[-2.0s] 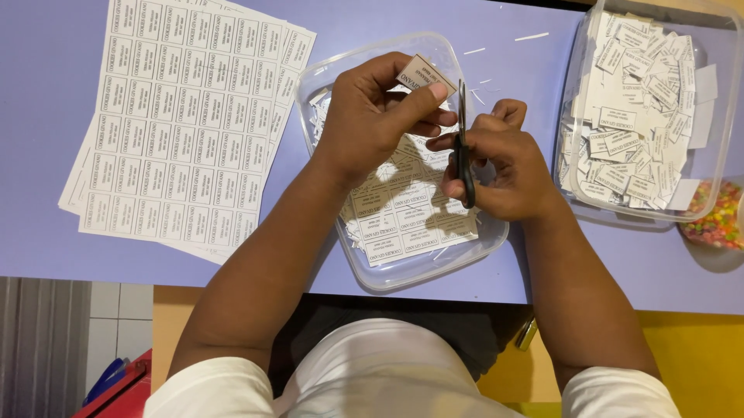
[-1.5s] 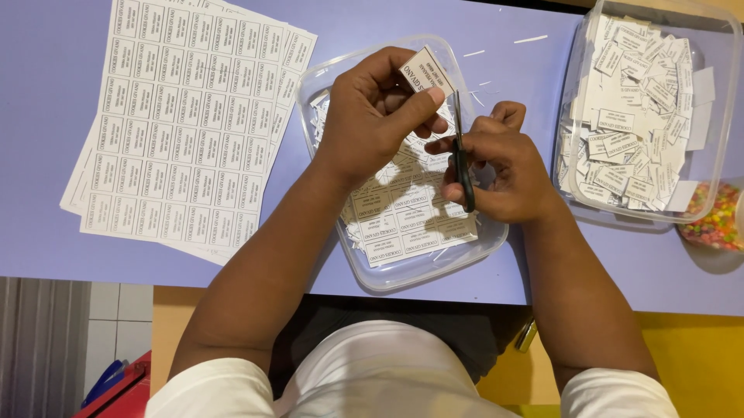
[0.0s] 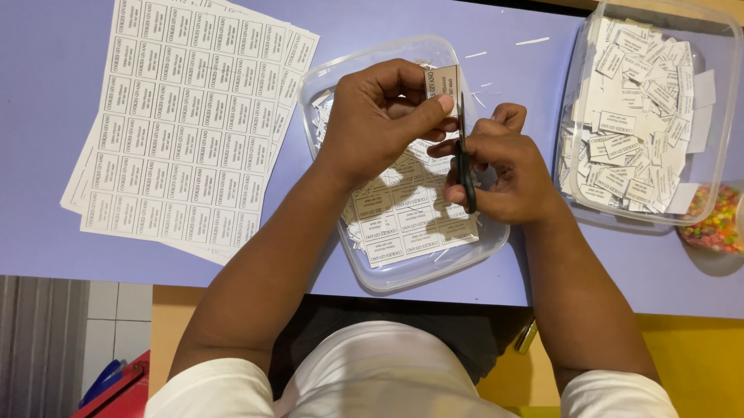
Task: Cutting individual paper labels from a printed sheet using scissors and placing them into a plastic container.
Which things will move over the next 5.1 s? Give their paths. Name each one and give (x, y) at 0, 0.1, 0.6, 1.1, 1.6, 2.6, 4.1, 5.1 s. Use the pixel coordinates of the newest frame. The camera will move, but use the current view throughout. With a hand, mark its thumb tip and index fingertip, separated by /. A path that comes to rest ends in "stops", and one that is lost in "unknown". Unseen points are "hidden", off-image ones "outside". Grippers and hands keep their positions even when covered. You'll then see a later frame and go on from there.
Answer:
small printed paper label: (442, 88) (440, 87) (446, 102) (451, 116) (451, 117) (441, 96) (445, 104) (440, 99)
left hand: (451, 103)/(444, 96) (450, 101)/(440, 100) (452, 103)/(426, 122) (457, 116)/(423, 133) (459, 119)/(425, 133) (448, 100)/(425, 116) (451, 106)/(420, 122) (447, 102)/(418, 121)
right hand: (443, 196)/(437, 167) (441, 195)/(434, 158) (443, 195)/(437, 167) (447, 193)/(455, 184) (448, 192)/(457, 184) (449, 201)/(432, 165) (452, 200)/(446, 188) (444, 203)/(448, 181)

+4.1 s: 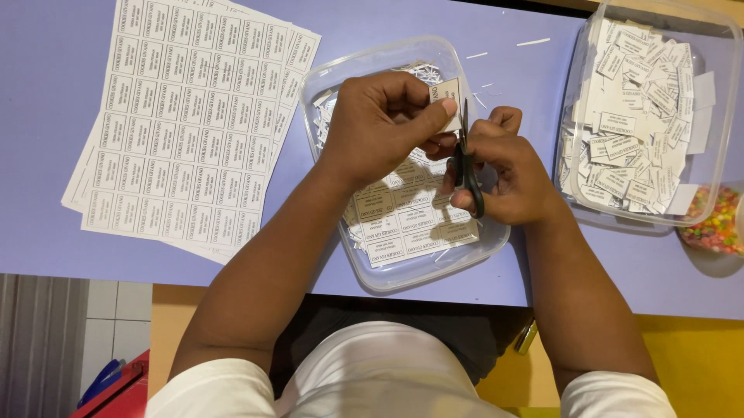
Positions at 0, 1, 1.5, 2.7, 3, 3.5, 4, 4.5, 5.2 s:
black-handled scissors: (464, 156) (461, 153) (464, 151) (468, 146) (470, 144) (475, 147) (473, 147) (469, 149) (486, 130)
small printed paper label: (445, 104) (440, 99) (448, 111) (448, 105) (437, 86) (440, 91) (442, 95) (437, 85) (452, 81)
left hand: (452, 106)/(421, 123) (448, 102)/(419, 121) (455, 116)/(427, 129) (454, 116)/(451, 102) (443, 103)/(445, 89) (450, 106)/(452, 82) (450, 102)/(442, 96) (454, 101)/(440, 91) (439, 80)/(443, 97)
right hand: (452, 200)/(447, 188) (445, 203)/(448, 181) (445, 195)/(451, 181) (446, 190)/(449, 179) (445, 189)/(440, 154) (451, 191)/(440, 149) (450, 192)/(437, 153) (448, 197)/(439, 165) (450, 167)/(457, 125)

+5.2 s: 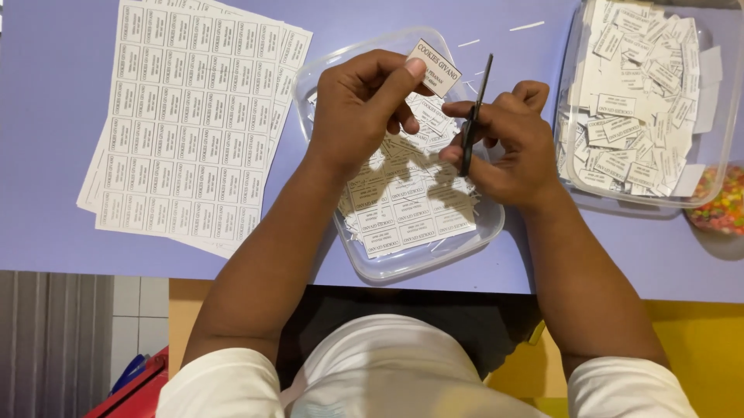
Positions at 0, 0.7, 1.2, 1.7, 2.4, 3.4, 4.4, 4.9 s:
black-handled scissors: (474, 116) (493, 147) (499, 146) (511, 144) (467, 134) (460, 145) (465, 130) (465, 132)
small printed paper label: (434, 67) (434, 75) (443, 89) (445, 77) (432, 95) (441, 109) (420, 55) (396, 61)
left hand: (420, 67)/(426, 84) (431, 84)/(421, 63) (443, 94)/(437, 99) (443, 96)/(433, 97) (439, 103)/(418, 129) (446, 110)/(405, 136) (407, 56)/(425, 87) (422, 68)/(402, 69)
right hand: (440, 154)/(446, 112) (451, 193)/(456, 109) (452, 192)/(468, 102) (462, 183)/(483, 95) (448, 184)/(442, 147) (443, 193)/(439, 167) (444, 180)/(435, 142) (443, 185)/(434, 144)

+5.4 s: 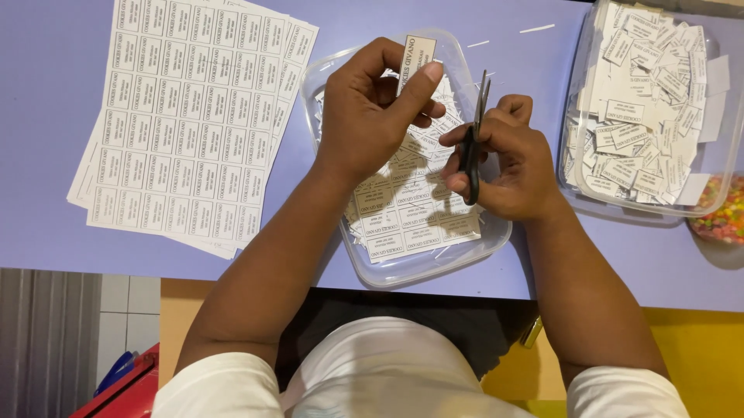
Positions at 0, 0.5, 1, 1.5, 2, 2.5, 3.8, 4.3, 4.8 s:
black-handled scissors: (477, 137) (544, 108) (582, 129) (569, 139) (570, 140) (563, 91) (601, 71) (585, 81) (602, 89)
small printed paper label: (416, 63) (434, 92) (459, 124) (456, 119) (451, 112) (447, 87) hidden hidden hidden
left hand: (437, 70)/(421, 84) (453, 105)/(409, 113) (469, 142)/(441, 139) (471, 136)/(441, 132) (468, 122)/(442, 122) (455, 94)/(458, 87) (638, 253)/(655, 250) (565, 223)/(558, 216) (484, 162)/(476, 144)
right hand: (444, 182)/(444, 146) (491, 148)/(508, 92) (534, 190)/(556, 67) (513, 194)/(547, 77) (516, 194)/(546, 79) (531, 139)/(530, 53) (569, 97)/(557, 42) (559, 110)/(543, 60) (578, 119)/(555, 60)

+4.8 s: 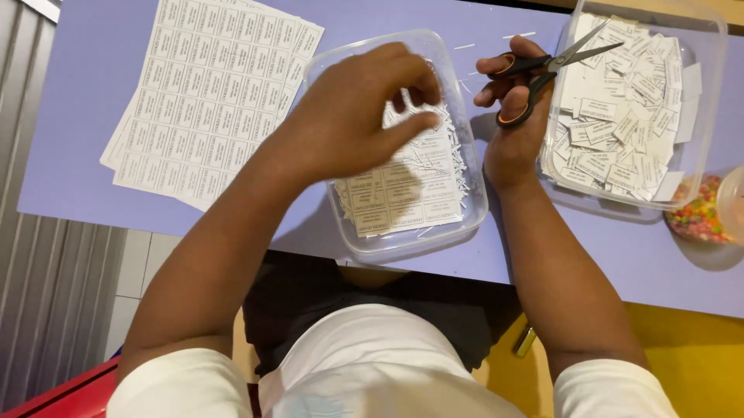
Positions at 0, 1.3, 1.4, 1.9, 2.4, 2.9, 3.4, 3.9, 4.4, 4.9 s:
black-handled scissors: (549, 67) (452, 101) (448, 104) (457, 74) (459, 34) (439, 72) (438, 84) stops
printed paper label with wide margin: hidden (425, 51) (425, 36) (431, 4) (412, 10) (406, 2) (407, 5) (417, 13) stops
clear plastic container with paper trimmings and label sheet: (395, 149) (395, 149) (395, 149) (400, 125) (405, 88) stops
left hand: (441, 125)/(434, 107) (417, 46)/(416, 24) (417, 33)/(415, 13) outside (407, 11)/(401, 1) (394, 2)/(391, 2) (398, 7)/outside (406, 18)/outside (409, 18)/(402, 5) (404, 17)/(405, 20)
right hand: (524, 90)/(514, 46) (421, 140)/(430, 88) (419, 141)/(423, 97) (427, 100)/(432, 81) (430, 61)/(441, 37) (417, 106)/(428, 96) (418, 119)/(420, 103) (419, 121)/(422, 105) stops

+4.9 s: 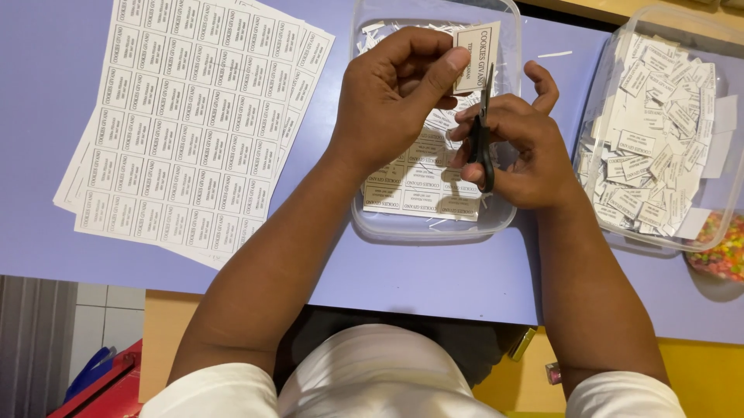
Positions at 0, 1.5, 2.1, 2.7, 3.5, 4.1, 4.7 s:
printed paper label with wide margin: (475, 57) (474, 68) (473, 69) (475, 75) (478, 85) (479, 85) (463, 69)
left hand: (461, 61)/(456, 59) (468, 77)/(460, 85) (467, 78)/(460, 86) (470, 84)/(460, 96) (474, 90)/(461, 104) (474, 91)/(463, 104) (465, 80)/(453, 81)
right hand: (458, 174)/(457, 150) (459, 171)/(468, 162) (457, 169)/(464, 153) (457, 169)/(467, 154) (458, 166)/(469, 150) stops

